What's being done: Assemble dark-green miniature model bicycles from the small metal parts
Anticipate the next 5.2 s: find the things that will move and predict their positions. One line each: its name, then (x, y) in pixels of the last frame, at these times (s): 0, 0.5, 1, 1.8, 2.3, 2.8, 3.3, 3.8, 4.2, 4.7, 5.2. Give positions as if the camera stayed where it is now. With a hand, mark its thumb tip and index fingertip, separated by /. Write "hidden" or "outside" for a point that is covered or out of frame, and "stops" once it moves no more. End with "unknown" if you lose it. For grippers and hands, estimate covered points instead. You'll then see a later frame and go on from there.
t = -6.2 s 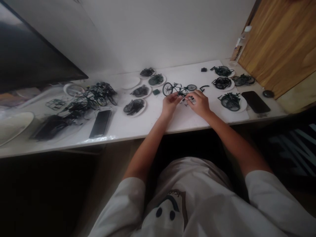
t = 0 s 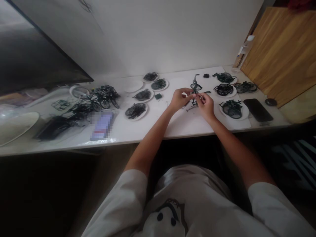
left hand: (197, 95)/(192, 93) (192, 96)/(191, 95) stops

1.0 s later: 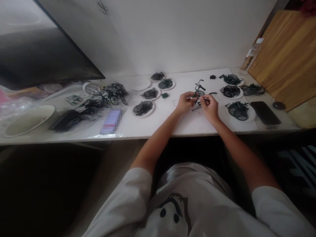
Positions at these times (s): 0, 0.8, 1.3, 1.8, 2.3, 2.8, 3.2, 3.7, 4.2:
right hand: (200, 97)/(201, 99) (200, 96)/(201, 99) (200, 97)/(201, 99) (201, 97)/(200, 103) (201, 96)/(199, 106) (202, 96)/(199, 104) (198, 98)/(197, 101) stops

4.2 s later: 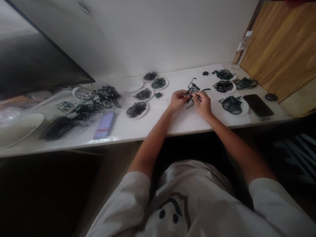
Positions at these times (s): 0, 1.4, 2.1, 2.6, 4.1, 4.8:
dark-green miniature bicycle: (191, 89) (191, 90) (191, 90) (191, 89) (184, 87) (178, 86)
small screwdriver: (197, 96) (199, 93) (198, 93) (197, 94) (201, 92) (206, 95)
left hand: (192, 96)/(190, 95) (192, 98)/(191, 96) (193, 98)/(190, 96) (193, 97)/(189, 96) (191, 93)/(187, 92) (187, 91)/(183, 91)
right hand: (192, 93)/(192, 97) (195, 93)/(196, 89) (198, 92)/(196, 90) (194, 94)/(195, 90) (198, 90)/(198, 88) (202, 95)/(201, 94)

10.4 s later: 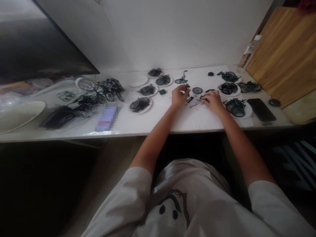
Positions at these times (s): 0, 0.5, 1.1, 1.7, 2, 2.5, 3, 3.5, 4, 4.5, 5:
dark-green miniature bicycle: (184, 82) (186, 83) (188, 84) (189, 86) (189, 87) (189, 87) (190, 88) (191, 88) (195, 88) (191, 85) (191, 85)
left hand: (189, 90)/(188, 87) (192, 91)/(189, 88) (194, 92)/(191, 90) (194, 94)/(192, 91) (195, 94)/(192, 92) (194, 94)/(193, 92) (194, 95)/(192, 93) (194, 96)/(193, 94) (193, 95)/(194, 95) (192, 89)/(190, 95) (190, 89)/(191, 95)
right hand: (202, 100)/(200, 100) (204, 94)/(201, 91) (199, 93)/(197, 91) (197, 94)/(195, 93) (198, 95)/(195, 93) (198, 95)/(196, 93) (196, 96)/(194, 94) (197, 96)/(193, 94) (196, 96)/(193, 95) (211, 90)/(207, 86) (203, 99)/(202, 96)

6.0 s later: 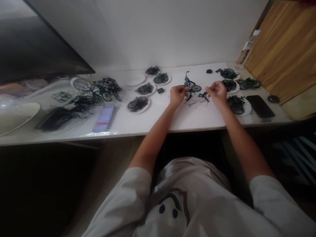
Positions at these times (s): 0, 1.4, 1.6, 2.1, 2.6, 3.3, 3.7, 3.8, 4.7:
small dark-green bicycle frame part: (202, 96) (202, 96) (200, 96) (197, 93) (196, 93) stops
left hand: (189, 86)/(188, 93) (190, 83)/(188, 89) (189, 82)/(187, 88) (188, 83)/(186, 86) (192, 85)/(189, 90) (195, 88)/(191, 92) stops
right hand: (205, 85)/(208, 86) (201, 108)/(200, 108) (199, 103)/(198, 104) (201, 90)/(198, 93) (199, 89)/(196, 92) (196, 91)/(194, 94) (197, 90)/(195, 93) (197, 89)/(195, 92) (199, 89)/(197, 92)

